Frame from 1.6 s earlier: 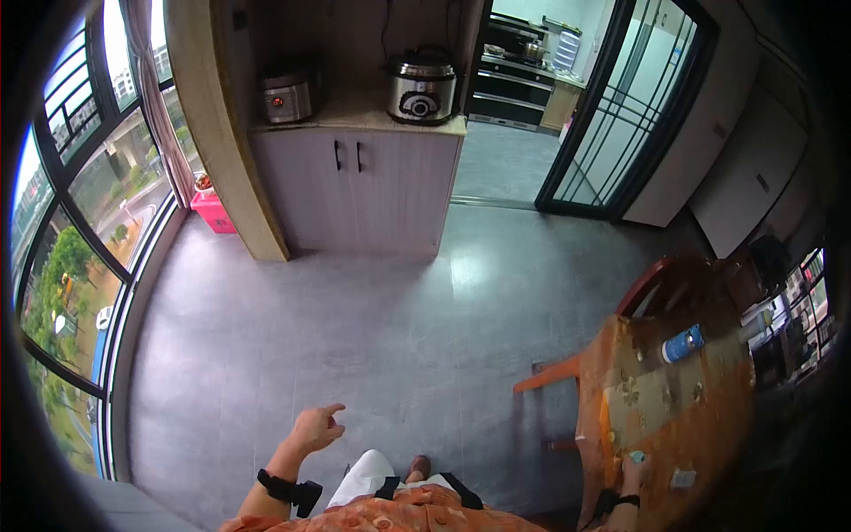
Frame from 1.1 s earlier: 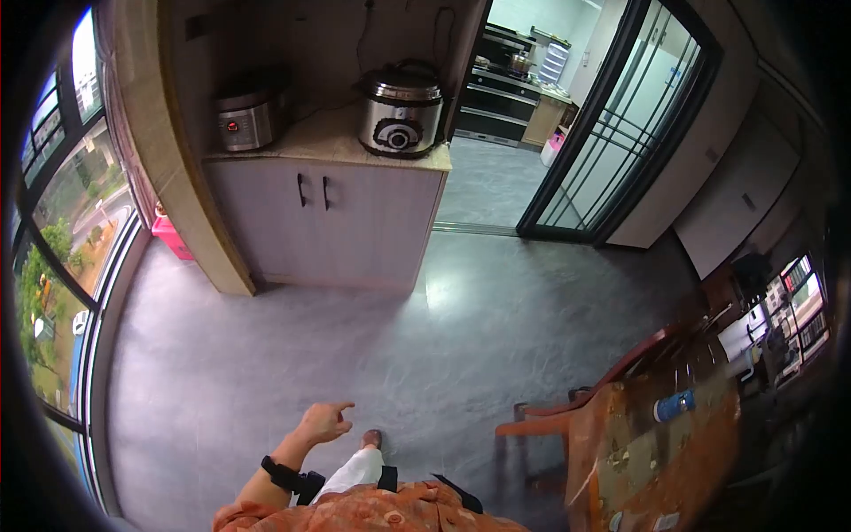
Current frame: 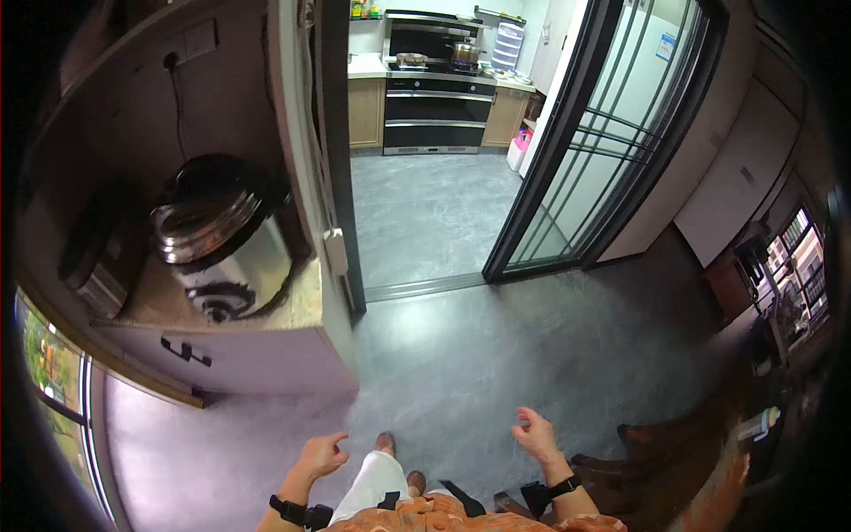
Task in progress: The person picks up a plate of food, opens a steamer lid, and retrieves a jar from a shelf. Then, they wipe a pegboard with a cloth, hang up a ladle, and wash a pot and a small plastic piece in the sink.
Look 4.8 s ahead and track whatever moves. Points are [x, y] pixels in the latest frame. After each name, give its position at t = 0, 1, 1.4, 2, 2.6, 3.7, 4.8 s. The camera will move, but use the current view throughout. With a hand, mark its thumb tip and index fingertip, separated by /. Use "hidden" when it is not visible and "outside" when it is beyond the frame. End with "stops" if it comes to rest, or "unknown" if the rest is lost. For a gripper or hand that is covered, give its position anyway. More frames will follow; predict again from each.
left hand: [346, 455]/[346, 438] [432, 230]/[428, 224] [404, 197]/[399, 196] [418, 140]/[417, 140] [426, 120]/[423, 121] [468, 91]/[466, 92] [472, 88]/[470, 89]
right hand: [515, 428]/[521, 410] [548, 228]/[549, 225] [498, 176]/[498, 175] [491, 144]/[492, 145] [487, 115]/[490, 118] [505, 76]/[507, 78] [505, 67]/[505, 69]

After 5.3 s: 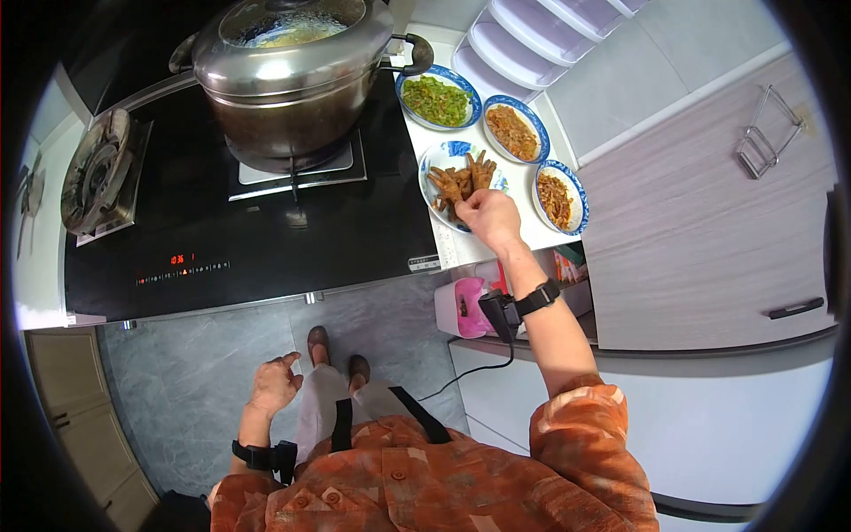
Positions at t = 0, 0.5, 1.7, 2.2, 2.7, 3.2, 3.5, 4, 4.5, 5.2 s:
braised chicken foot: [448, 188] [448, 194] [448, 206] stops
left hand: [299, 380]/[298, 357] [301, 384]/[299, 361] [302, 384]/[301, 363] [289, 356]/[287, 328] [342, 331]/[334, 300] [351, 327]/[338, 304] [337, 333]/[329, 308] [316, 340]/[308, 313] [305, 332]/[300, 305] [301, 329]/[300, 304]
right hand: [459, 206]/[469, 211] [465, 220]/[474, 223] [498, 227]/[491, 233] [631, 46]/[622, 52] outside outside outside outside [600, 57]/[597, 51] [474, 214]/[486, 221]

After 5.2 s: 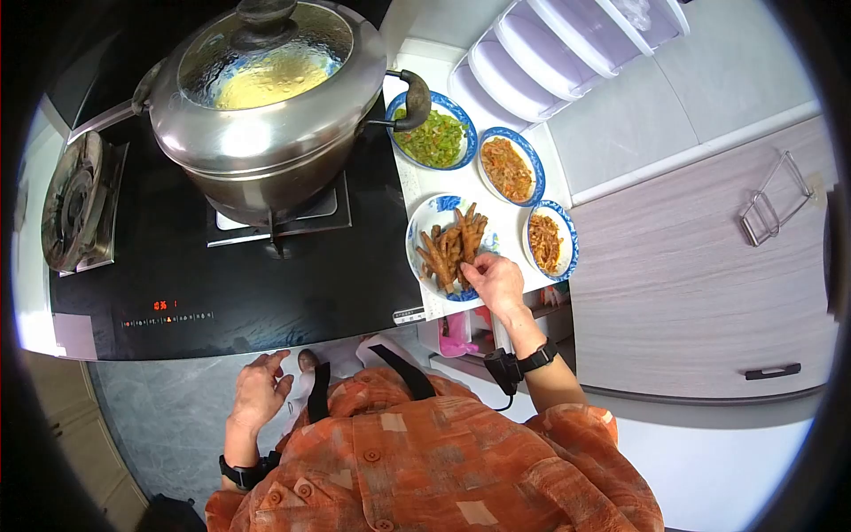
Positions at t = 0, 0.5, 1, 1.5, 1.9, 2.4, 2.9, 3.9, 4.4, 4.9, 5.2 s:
braised chicken foot: [471, 234] [482, 224] [457, 233] [453, 236] hidden hidden hidden hidden hidden hidden hidden
right hand: [462, 268]/[474, 273] [498, 239]/[503, 249] [476, 250]/[470, 258] [456, 268]/[465, 275] [456, 272]/[467, 274] [459, 275]/[465, 279] [436, 284]/[446, 283] [448, 270]/[454, 274] [451, 288]/[453, 279] [465, 281]/[459, 266] [487, 274]/[486, 260]

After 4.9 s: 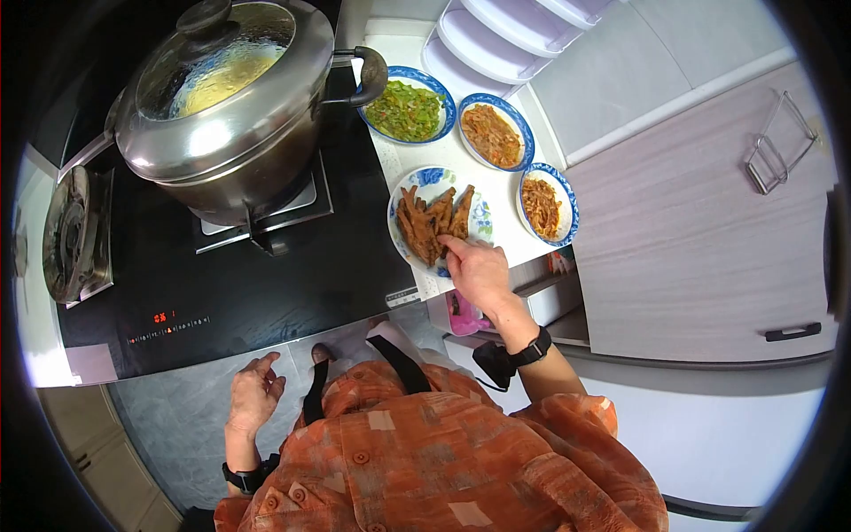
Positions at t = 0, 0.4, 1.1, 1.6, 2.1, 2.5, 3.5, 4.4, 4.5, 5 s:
braised chicken foot: [460, 219] [460, 219] [460, 219] [466, 238] [473, 220] [468, 221] [454, 239] hidden hidden hidden
right hand: [455, 256]/[447, 240] [478, 245]/[476, 231] [483, 214]/[467, 193] [501, 221]/[501, 214] [493, 233]/[501, 225] [475, 255]/[485, 251] [493, 205]/[498, 201] [426, 242]/[445, 243] [425, 243]/[444, 246] [451, 260]/[455, 258]

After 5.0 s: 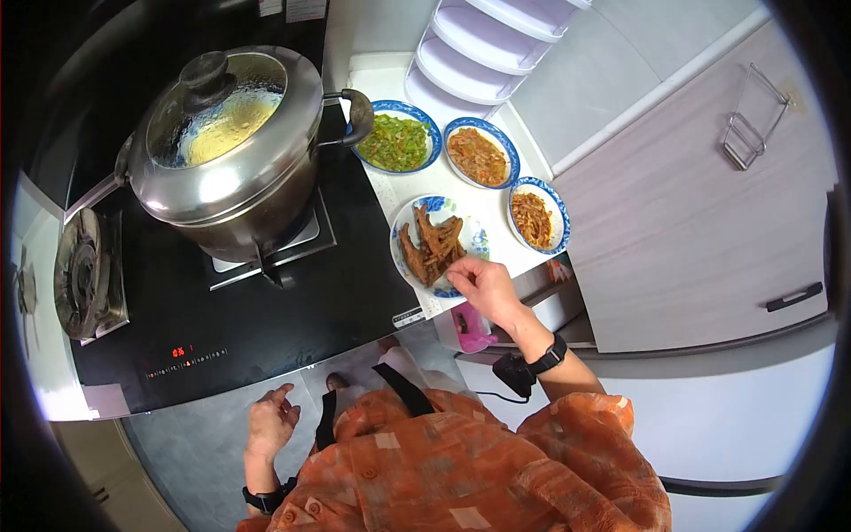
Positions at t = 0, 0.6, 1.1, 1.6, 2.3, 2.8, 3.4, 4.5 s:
left hand: [296, 413]/[290, 389] [299, 430]/[296, 409] [315, 448]/[305, 427] [335, 480]/[318, 464] [251, 516]/[238, 502] [258, 492]/[244, 475] [286, 475]/[272, 460] [207, 431]/[202, 418]
right hand: [449, 278]/[453, 275] outside [419, 371]/[432, 372] [395, 393]/[400, 397] [269, 470]/[273, 461] [297, 437]/[297, 427] [361, 366]/[353, 356] [182, 101]/[201, 57]

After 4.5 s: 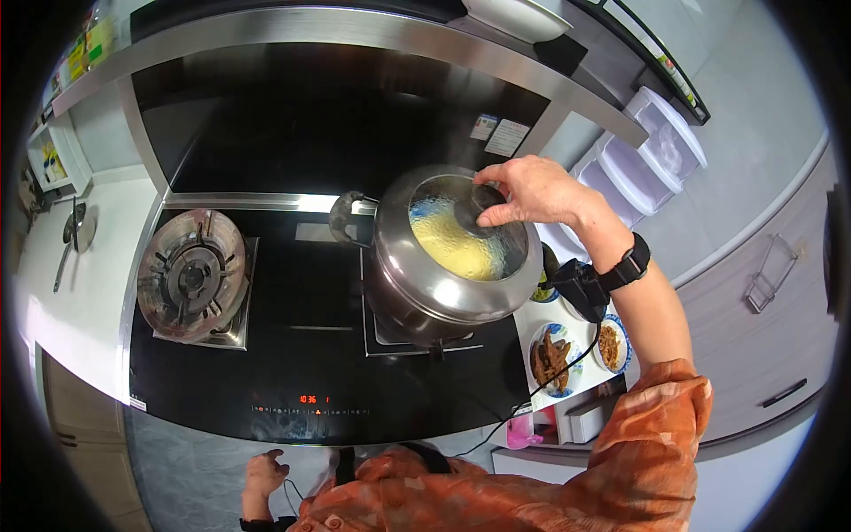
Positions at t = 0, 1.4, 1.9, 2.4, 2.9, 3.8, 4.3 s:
steel steamer lid with glass top: [460, 241] [521, 204] [458, 237] [453, 240] [458, 239] [465, 251] [465, 251]
left hand: [284, 469]/[279, 456] [290, 468]/[286, 454] [285, 469]/[282, 455] [278, 467]/[274, 452] [279, 469]/[275, 455] outside outside
right hand: [483, 223]/[483, 184] [566, 172]/[560, 166] [485, 212]/[486, 179] [480, 215]/[481, 184] [478, 224]/[481, 182] [465, 493]/[452, 471] outside

